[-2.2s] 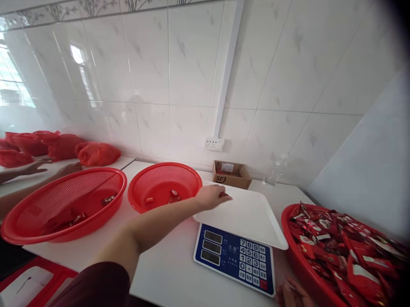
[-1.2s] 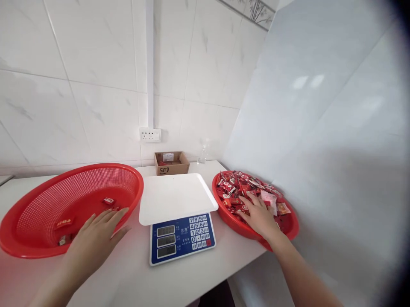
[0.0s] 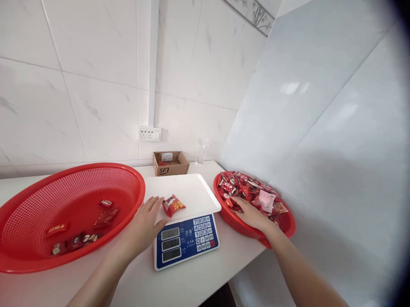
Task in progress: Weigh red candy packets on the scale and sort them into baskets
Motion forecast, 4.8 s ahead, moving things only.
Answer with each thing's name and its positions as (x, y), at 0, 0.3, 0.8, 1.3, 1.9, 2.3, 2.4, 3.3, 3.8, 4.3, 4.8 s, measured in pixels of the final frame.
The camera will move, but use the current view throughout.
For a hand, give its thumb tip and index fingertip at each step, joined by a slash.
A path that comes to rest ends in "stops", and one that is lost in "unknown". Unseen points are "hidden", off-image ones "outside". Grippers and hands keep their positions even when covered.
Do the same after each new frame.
slim red candy stick packet: hidden hidden (242, 188) (242, 185) (215, 173) (184, 179) (184, 178) (186, 177) (191, 194) stops
red candy packets with white print: hidden hidden hidden hidden hidden (195, 201) (194, 199) (197, 200) (206, 203) (196, 212) (181, 231)
left hand: (165, 215)/(163, 200) (161, 214)/(165, 211) (162, 213)/(165, 206) (170, 226)/(176, 210) (169, 227)/(172, 208) (170, 231)/(172, 210) (170, 231)/(172, 210) (174, 226)/(172, 210) (171, 225)/(171, 206) (186, 238)/(185, 212) (187, 239)/(180, 241)
right hand: (234, 208)/(229, 195) (235, 202)/(231, 195) (241, 189)/(242, 189) (242, 189)/(243, 185) (215, 177)/(215, 176) (184, 179)/(184, 180) (185, 178)/(185, 179) (188, 178)/(189, 179) (195, 185)/(195, 186) (193, 188)/(189, 190) (190, 228)/(186, 233)

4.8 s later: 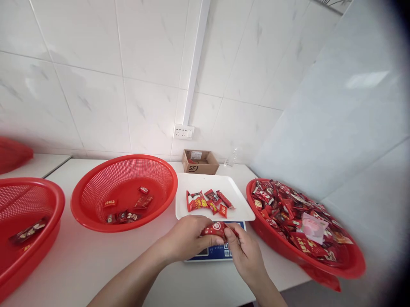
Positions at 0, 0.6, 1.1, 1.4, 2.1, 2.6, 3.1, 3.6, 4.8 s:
red candy packets with white print: (215, 229) (179, 202) (166, 197) (170, 199) (168, 194) (168, 194) (177, 198) stops
red candy packet with round emblem: hidden hidden hidden hidden hidden hidden (277, 212) (218, 202) (215, 207)
left hand: (223, 240)/(213, 240) (191, 196)/(194, 200) (171, 184)/(176, 189) (176, 187)/(180, 190) (175, 186)/(176, 185) (177, 186)/(176, 184) (186, 191)/(185, 189) stops
right hand: (225, 228)/(219, 234) (224, 209)/(221, 210) (212, 198)/(210, 191) (189, 208)/(189, 194) (232, 204)/(231, 193) (274, 219)/(269, 214) (278, 208)/(276, 210) (221, 198)/(219, 195) (220, 200)/(219, 192)

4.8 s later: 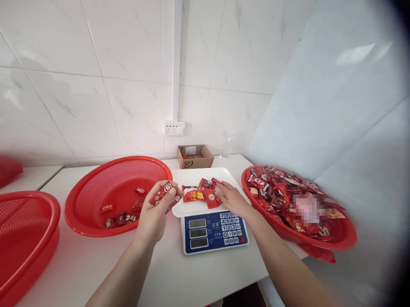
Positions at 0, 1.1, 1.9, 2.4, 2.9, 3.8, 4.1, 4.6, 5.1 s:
red plastic basket: (119, 195) (119, 195) (119, 195) (125, 199) (105, 211) outside stops
red and yellow candy packet: (193, 194) (193, 194) (193, 194) (193, 194) (193, 194) (198, 197) (190, 192) (107, 194) (107, 194)
red candy packets with white print: (167, 194) (213, 237) hidden hidden hidden hidden hidden hidden hidden
left hand: (175, 187)/(176, 186) (221, 249)/(219, 208) (208, 209)/(203, 187) (88, 215)/(64, 200) unknown
right hand: (216, 193)/(215, 184) (215, 235)/(200, 219) (257, 208)/(255, 196) unknown

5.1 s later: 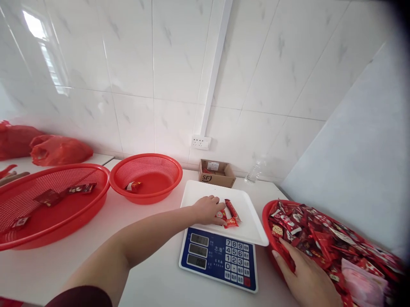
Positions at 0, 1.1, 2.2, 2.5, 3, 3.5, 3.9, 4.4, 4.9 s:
slim red candy stick packet: (232, 210) hidden (150, 187) (145, 180) stops
dark red candy packet: (219, 208) (156, 173) stops
small red candy with gold lettering: (231, 223) (231, 224) (164, 190) (151, 184) stops
red candy packet with round emblem: (222, 217) (230, 212) hidden hidden hidden hidden hidden hidden hidden
red floral square candy packet: hidden hidden hidden hidden hidden (312, 243) (270, 210) (202, 205) (195, 205)
left hand: (228, 225)/(224, 209) (239, 235)/(240, 210) (155, 192)/(155, 190) unknown
right hand: (277, 252)/(278, 242) (276, 251)/(279, 242) (276, 253)/(278, 242) (277, 252)/(279, 241) (288, 245)/(285, 234) (309, 244)/(307, 234) (260, 209)/(264, 207) (222, 212)/(224, 195) (284, 213)/(286, 208)

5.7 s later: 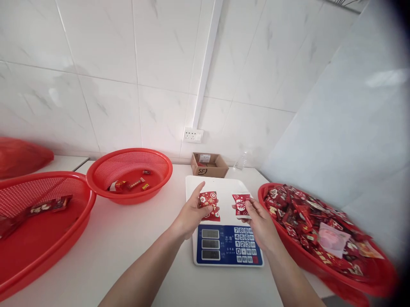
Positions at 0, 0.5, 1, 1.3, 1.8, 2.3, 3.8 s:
red floral square candy packet: (209, 206) (209, 205) (215, 202) stops
red and white candy packet: (242, 205) (230, 198) (226, 197) (228, 197) (234, 196) hidden hidden
left hand: (215, 206)/(203, 183) (215, 205)/(210, 189) (210, 213)/(214, 197) (225, 226)/(225, 209) (221, 221)/(219, 206) (220, 222)/(219, 207) (220, 227)/(219, 210)
right hand: (244, 200)/(239, 200) (233, 202)/(233, 192) (231, 214)/(226, 203) (255, 207)/(251, 199) (235, 199)/(226, 192) (291, 233)/(285, 220) (306, 222)/(304, 227)

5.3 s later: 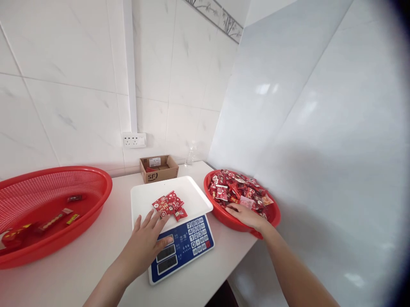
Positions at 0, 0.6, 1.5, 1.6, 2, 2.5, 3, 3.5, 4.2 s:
right hand: (227, 207)/(224, 209) (227, 208)/(228, 209) (238, 198)/(238, 199) (239, 198)/(239, 199) (214, 194)/(214, 191) (218, 192)/(218, 186) (246, 210)/(248, 198) (252, 207)/(252, 202) (255, 202)/(253, 196)

